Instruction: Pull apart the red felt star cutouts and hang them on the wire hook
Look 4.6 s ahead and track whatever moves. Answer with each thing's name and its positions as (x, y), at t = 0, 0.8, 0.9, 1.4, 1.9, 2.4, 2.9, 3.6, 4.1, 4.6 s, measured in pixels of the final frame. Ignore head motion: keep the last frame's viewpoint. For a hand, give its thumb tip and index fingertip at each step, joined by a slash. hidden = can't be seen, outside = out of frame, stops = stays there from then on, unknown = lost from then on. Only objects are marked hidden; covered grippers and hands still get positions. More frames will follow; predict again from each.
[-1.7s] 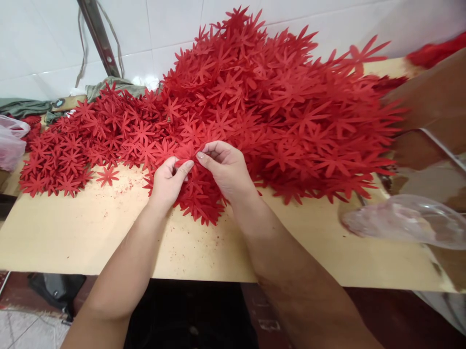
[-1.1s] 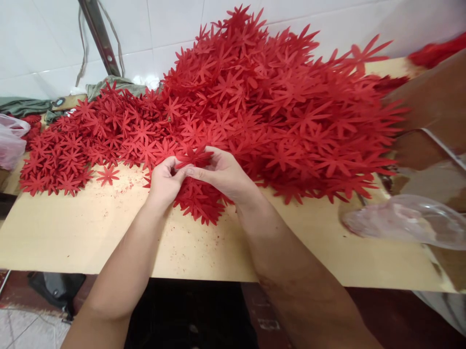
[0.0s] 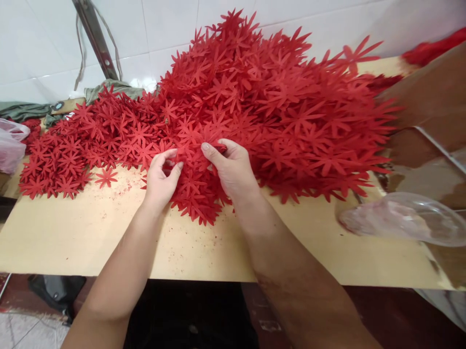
small stack of red felt star cutouts: (191, 149) (175, 154) (176, 153) (178, 153) (183, 154) (185, 153) (184, 154) (187, 158) (181, 154) (179, 154)
left hand: (183, 162)/(177, 153) (161, 151)/(162, 159) (162, 151)/(161, 158) (172, 154)/(169, 158) (180, 158)/(176, 162) (185, 155)/(175, 172) (186, 159)/(181, 160) (181, 159)/(180, 160) (174, 154)/(172, 160) (185, 158)/(176, 167)
right hand: (200, 144)/(210, 156) (184, 163)/(191, 163) (187, 156)/(200, 164) (197, 160)/(191, 140) (196, 148)/(190, 141) (180, 161)/(187, 164) (183, 160)/(184, 170) (191, 149)/(213, 167) (188, 158)/(198, 169) (183, 162)/(190, 154)

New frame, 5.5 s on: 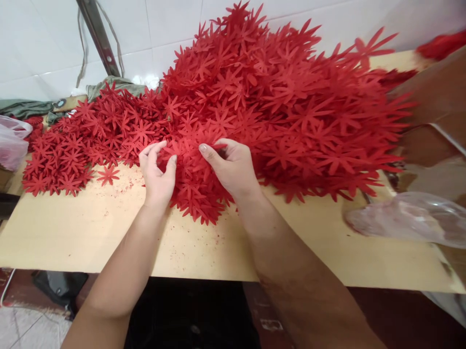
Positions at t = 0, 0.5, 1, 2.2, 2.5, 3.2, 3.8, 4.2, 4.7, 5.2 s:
left hand: (177, 156)/(167, 145) (192, 157)/(189, 164) (184, 151)/(176, 164) (180, 154)/(180, 150) (184, 154)/(181, 157) (187, 155)/(178, 162) (195, 159)/(186, 165) (186, 156)/(179, 159) (191, 155)/(179, 168) (194, 159)/(184, 162)
right hand: (195, 146)/(210, 160) (188, 155)/(198, 165) (195, 150)/(203, 136) (193, 147)/(212, 162) (186, 156)/(200, 170) (185, 156)/(188, 149) (196, 153)/(197, 156) (222, 137)/(227, 129) (180, 164)/(186, 165) (208, 141)/(210, 151)

